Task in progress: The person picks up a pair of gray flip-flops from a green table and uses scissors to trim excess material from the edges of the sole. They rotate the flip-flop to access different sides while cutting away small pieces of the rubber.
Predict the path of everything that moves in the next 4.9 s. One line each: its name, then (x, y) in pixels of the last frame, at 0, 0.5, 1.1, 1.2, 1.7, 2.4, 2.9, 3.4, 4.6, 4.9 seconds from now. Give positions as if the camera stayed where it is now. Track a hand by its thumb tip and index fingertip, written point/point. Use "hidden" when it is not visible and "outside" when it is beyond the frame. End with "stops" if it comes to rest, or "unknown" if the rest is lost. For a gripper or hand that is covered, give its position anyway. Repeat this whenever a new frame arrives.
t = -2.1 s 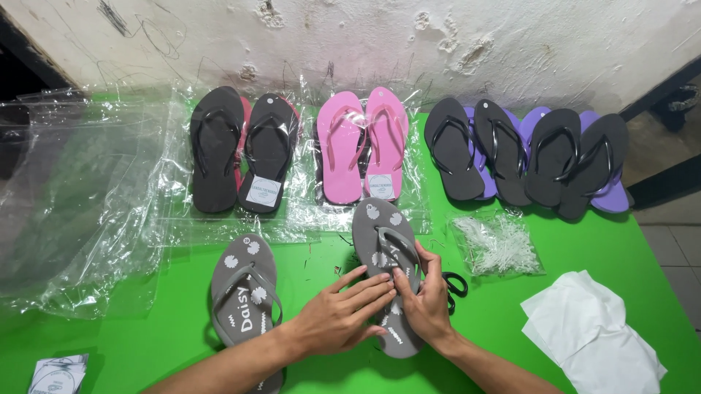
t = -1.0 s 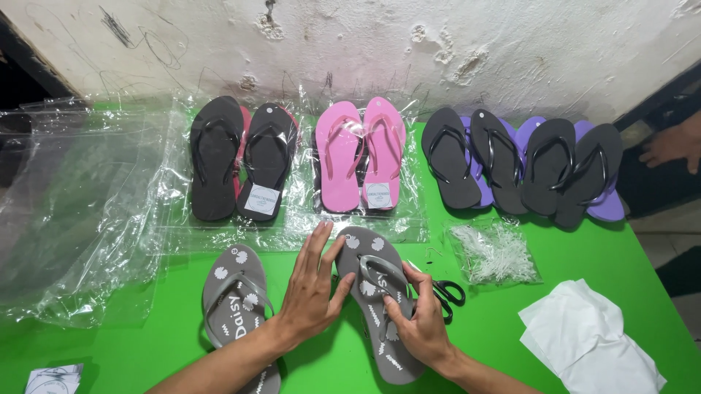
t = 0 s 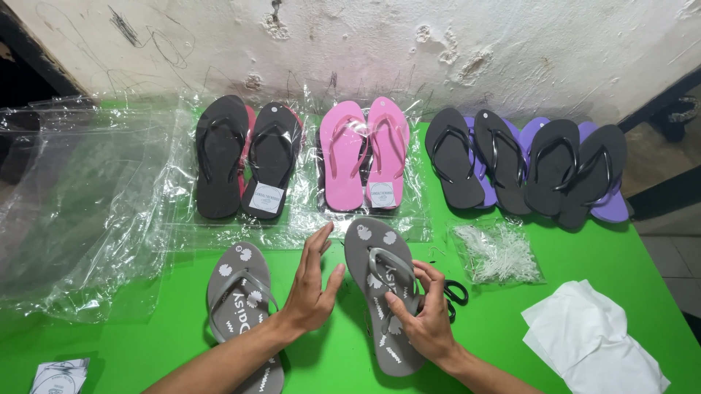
gray Daisy flip-flop: (383, 293) (369, 303) (356, 289) (358, 286) (359, 251) (367, 273) (368, 276) (368, 280) (380, 311) (392, 281)
left hand: (342, 265)/(330, 225) (349, 284)/(341, 229) (337, 255)/(324, 217) (338, 257)/(321, 216) (354, 272)/(321, 229) (357, 280)/(350, 243) (356, 280)/(352, 239) (357, 283)/(358, 245) (366, 313)/(383, 269) (359, 298)/(363, 258)
right hand: (391, 296)/(413, 264) (384, 297)/(396, 271) (363, 393)/(345, 304) (353, 386)/(348, 303) (361, 348)/(348, 344) (366, 332)/(363, 290) (385, 311)/(371, 264) (387, 318)/(370, 275) (433, 261)/(429, 256) (453, 246)/(452, 239)

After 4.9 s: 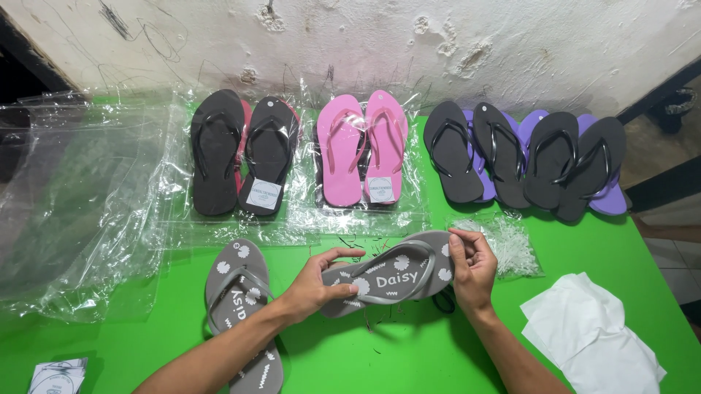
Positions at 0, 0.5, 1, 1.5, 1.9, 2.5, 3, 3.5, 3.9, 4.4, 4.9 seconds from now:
gray Daisy flip-flop: (391, 276) (392, 286) (392, 267) (372, 266) (359, 248) (382, 278) (382, 287) (370, 258) (374, 268) (376, 270) (370, 262)
left hand: (358, 293)/(362, 253) (356, 302)/(392, 288) (362, 311)/(366, 249) (352, 272)/(361, 249) (330, 245)/(355, 234) (346, 276)/(381, 255) (363, 290)/(386, 261) (344, 262)/(364, 235) (347, 267)/(365, 238) (349, 270)/(368, 242) (341, 262)/(365, 245)
right hand: (452, 240)/(452, 233) (468, 255)/(462, 247) (406, 285)/(400, 259) (368, 312)/(362, 271) (348, 361)/(329, 320) (360, 317)/(354, 284) (420, 270)/(424, 232) (411, 265)/(426, 224) (410, 261)/(431, 221) (412, 261)/(435, 225) (379, 293)/(400, 246)

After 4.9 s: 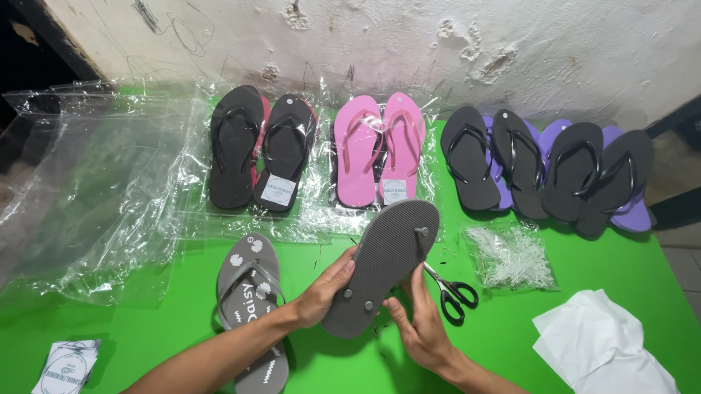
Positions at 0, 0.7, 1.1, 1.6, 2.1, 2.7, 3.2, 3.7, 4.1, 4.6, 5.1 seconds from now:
gray Daisy flip-flop: (382, 265) (377, 256) (370, 248) (371, 247) (373, 253) (356, 255) (343, 250) stops
black-handled scissors: (448, 290) (448, 290) (448, 290) (448, 290) (448, 290) (448, 290) (447, 292) (452, 288) (446, 288) (420, 320) (388, 327)
left hand: (353, 264)/(377, 248) (351, 257)/(373, 240) (347, 252)/(360, 234) (343, 254)/(360, 233) (349, 264)/(354, 224) (358, 284)/(359, 234) (358, 289)/(373, 252) (357, 288)/(375, 254) (350, 274)/(364, 240) (348, 275)/(365, 239) (363, 304)/(372, 248)
right hand: (390, 297)/(413, 251) (355, 335)/(388, 270) (356, 326)/(386, 274) (354, 333)/(351, 301) (358, 346)/(351, 344) (385, 341)/(378, 339) (456, 308)/(456, 289) (453, 304)/(463, 282) (454, 306)/(460, 278) (415, 335)/(421, 303) (384, 328)/(397, 302)

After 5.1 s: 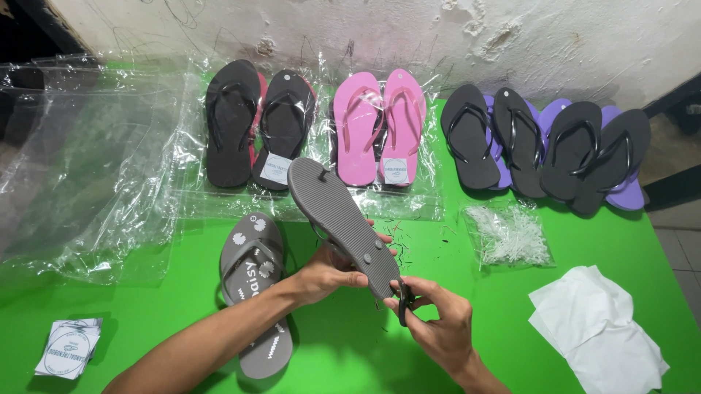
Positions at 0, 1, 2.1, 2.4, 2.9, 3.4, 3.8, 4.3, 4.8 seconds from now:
gray Daisy flip-flop: (343, 224) (332, 222) (328, 224) (327, 222) (328, 224) (328, 223) (329, 227) (332, 230) (334, 230)
black-handled scissors: (403, 297) (404, 308) (402, 308) (403, 308) (402, 307) (402, 307) (399, 308) stops
left hand: (367, 280)/(375, 226) (363, 271)/(372, 227) (366, 278)/(367, 229) (366, 276)/(366, 227) (369, 283)/(366, 230) (369, 285)/(367, 231) (371, 289)/(369, 234) (373, 294)/(373, 236) (374, 296)/(374, 240)
right hand: (387, 304)/(401, 279) (403, 321)/(410, 299) (392, 322)/(405, 299) (398, 318)/(406, 298) (396, 316)/(405, 298) (401, 313)/(404, 297) (390, 320)/(402, 297) (391, 317)/(401, 297) (392, 314)/(398, 296)

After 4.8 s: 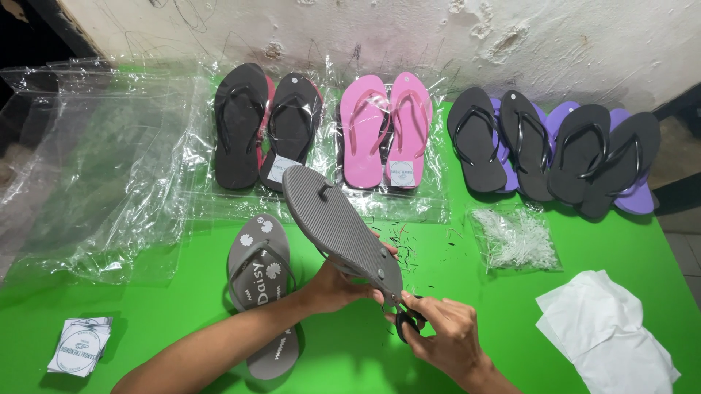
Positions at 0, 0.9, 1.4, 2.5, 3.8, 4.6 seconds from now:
gray Daisy flip-flop: (341, 232) (347, 236) (348, 238) (353, 232) (362, 243) (362, 246)
left hand: (380, 298)/(380, 242) (383, 306)/(388, 249) (383, 309)/(389, 251) (377, 289)/(387, 246) (353, 254)/(378, 226) (368, 285)/(385, 242)
right hand: (397, 316)/(404, 299) (399, 316)/(402, 294) (399, 317)/(403, 294) (388, 320)/(403, 302) (398, 329)/(406, 305) (384, 329)/(402, 298)

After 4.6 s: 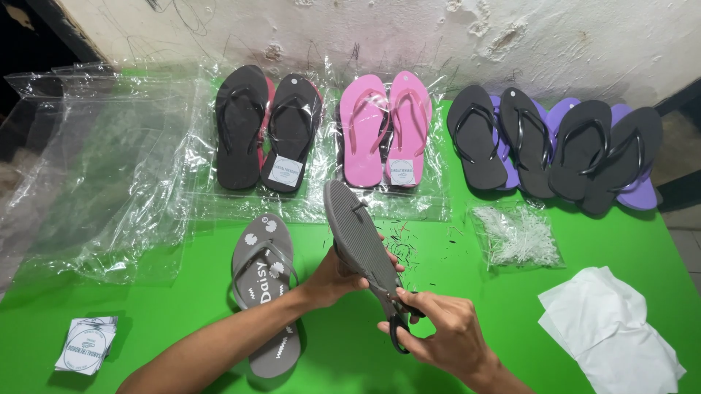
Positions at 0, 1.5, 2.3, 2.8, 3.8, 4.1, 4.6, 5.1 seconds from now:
gray Daisy flip-flop: (361, 245) (363, 249) (371, 252) (373, 254) (366, 261) stops
left hand: (368, 283)/(384, 241) (373, 294)/(384, 254) (380, 305)/(389, 263) (383, 306)/(389, 263) (377, 297)/(366, 216) (377, 296)/(369, 217) (380, 297)/(368, 215) (381, 303)/(369, 215)
right hand: (385, 327)/(402, 296) (383, 329)/(400, 304) (380, 331)/(401, 304) (380, 329)/(402, 303) (380, 332)/(401, 306) (386, 324)/(408, 318) (381, 323)/(403, 313) (377, 326)/(399, 311)

